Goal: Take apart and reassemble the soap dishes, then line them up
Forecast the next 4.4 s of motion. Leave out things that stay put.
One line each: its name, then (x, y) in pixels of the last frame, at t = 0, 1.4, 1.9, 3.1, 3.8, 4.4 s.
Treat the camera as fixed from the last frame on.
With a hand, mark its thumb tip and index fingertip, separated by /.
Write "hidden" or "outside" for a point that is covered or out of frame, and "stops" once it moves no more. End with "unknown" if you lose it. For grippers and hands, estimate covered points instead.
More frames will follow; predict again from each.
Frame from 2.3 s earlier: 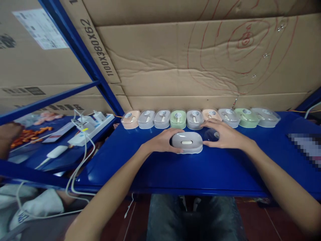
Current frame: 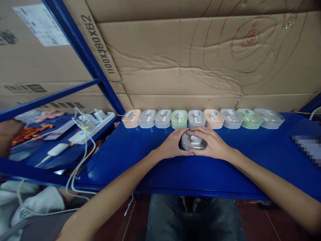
gray soap dish with cream base: (194, 143) (194, 144) (193, 144) (197, 146) (169, 145) (130, 142)
clear soap dish lid with sticker: (194, 140) (194, 140) (194, 140) (197, 142) (169, 142) (130, 139)
left hand: (194, 155)/(191, 130) (194, 156)/(191, 125) (193, 156)/(191, 129) (194, 157)/(200, 135) (167, 155)/(173, 141) (132, 146)/(131, 133)
right hand: (190, 151)/(186, 133) (191, 149)/(186, 133) (191, 150)/(186, 135) (200, 132)/(195, 131) (201, 127)/(195, 132) (200, 127)/(195, 132)

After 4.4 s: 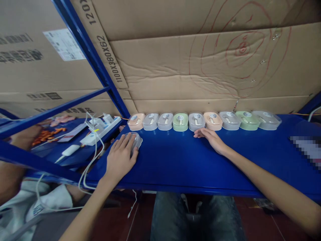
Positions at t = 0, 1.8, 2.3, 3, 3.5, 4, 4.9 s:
gray soap dish with cream base: (135, 143) (127, 148) stops
clear soap dish lid with sticker: (135, 140) (126, 145) stops
gray soap dish shell: (267, 121) (269, 124) (273, 124) (224, 118) (274, 125) (253, 127) (205, 132)
clear soap dish lid with sticker: (267, 116) (270, 120) (274, 119) (226, 114) (274, 119) (254, 122) (207, 129)
cream soap dish base tray: hidden hidden hidden (272, 133) (272, 133) (250, 135) (200, 139)
left hand: (136, 147)/(136, 135) (186, 137)/(180, 143) (186, 137)/(181, 142) (187, 134)/(185, 136) (187, 137)/(185, 138) (187, 138)/(186, 139) (185, 127)/(187, 125)
right hand: (200, 128)/(195, 134) (266, 120)/(288, 119) (264, 119)/(296, 119) (225, 122)/(231, 109) (263, 121)/(291, 120) unknown

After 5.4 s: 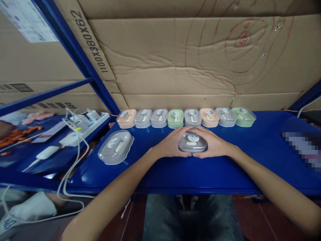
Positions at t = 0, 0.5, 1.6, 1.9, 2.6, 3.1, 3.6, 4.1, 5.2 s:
gray soap dish shell: (193, 144) (192, 142) (189, 141) (189, 143) (188, 142) (190, 136) (204, 119) (208, 117) (188, 138)
clear soap dish lid with sticker: (193, 140) (211, 126) (222, 133) (229, 136) stops
cream soap dish base tray: (196, 145) (193, 150) (192, 150) (191, 149) (191, 148) (190, 147) (189, 141) (189, 142) (188, 150)
left hand: (192, 157)/(195, 127) (191, 157)/(189, 121) (188, 155)/(190, 133) (189, 156)/(191, 132) (187, 154)/(192, 133) (189, 154)/(184, 117) (188, 154)/(189, 134) (188, 154)/(189, 132) (187, 155)/(186, 126)
right hand: (193, 156)/(185, 132) (207, 139)/(201, 120) (215, 139)/(210, 122) (190, 154)/(183, 135) (189, 153)/(181, 142) (192, 142)/(187, 133) (213, 115)/(202, 117) (222, 108)/(201, 113) (190, 148)/(186, 135)

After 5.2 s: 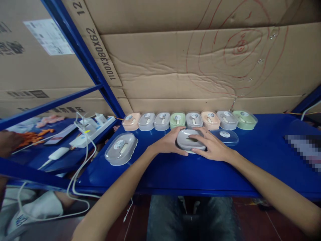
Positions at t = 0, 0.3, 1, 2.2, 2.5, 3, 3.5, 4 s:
gray soap dish shell: (190, 140) (190, 141) (189, 144) (191, 143) (191, 143) (196, 144) stops
clear soap dish lid with sticker: (225, 137) (225, 137) (225, 137) (222, 136) (220, 134) (196, 138) (194, 140) (193, 140)
cream soap dish base tray: (190, 151) hidden hidden (193, 152) (193, 152) (198, 152) hidden hidden
left hand: (189, 157)/(188, 128) (189, 156)/(189, 133) (188, 157)/(190, 138) (189, 158)/(189, 134) (187, 156)/(189, 136) (194, 158)/(189, 124) (195, 158)/(189, 125) (194, 157)/(192, 132)
right hand: (192, 150)/(188, 138) (192, 153)/(187, 140) (191, 154)/(186, 142) (221, 145)/(219, 133) (218, 141)/(218, 131) (197, 147)/(193, 132) (194, 151)/(190, 135) (194, 152)/(189, 135)

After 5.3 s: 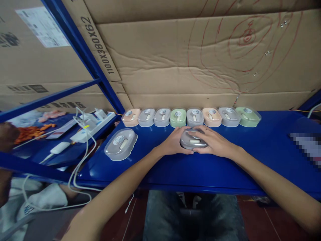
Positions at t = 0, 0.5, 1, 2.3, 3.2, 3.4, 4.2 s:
gray soap dish shell: (193, 141) (193, 142) (195, 142) (146, 143) (141, 143) stops
clear soap dish lid with sticker: (194, 138) (194, 139) (195, 138) (145, 139) (140, 139) stops
green soap dish with clear lid: (249, 116) (249, 116) (249, 116) (249, 116) (249, 116) (243, 113) (251, 116)
left hand: (194, 155)/(193, 129) (194, 155)/(193, 129) (194, 155)/(195, 127) (150, 148)/(143, 136) (143, 147)/(136, 135) (143, 148)/(137, 134) (143, 144)/(137, 133)
right hand: (193, 150)/(187, 135) (193, 154)/(186, 135) (195, 146)/(191, 130) (201, 126)/(195, 129) (208, 121)/(205, 125) (235, 109)/(235, 105) (244, 120)/(259, 113)

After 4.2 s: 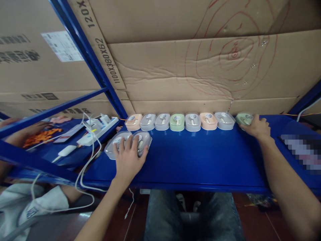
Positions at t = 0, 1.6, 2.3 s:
green soap dish with clear lid: (245, 120) hidden (195, 141)
left hand: (145, 146)/(139, 137) (175, 143)/(175, 126) (195, 154)/(195, 129)

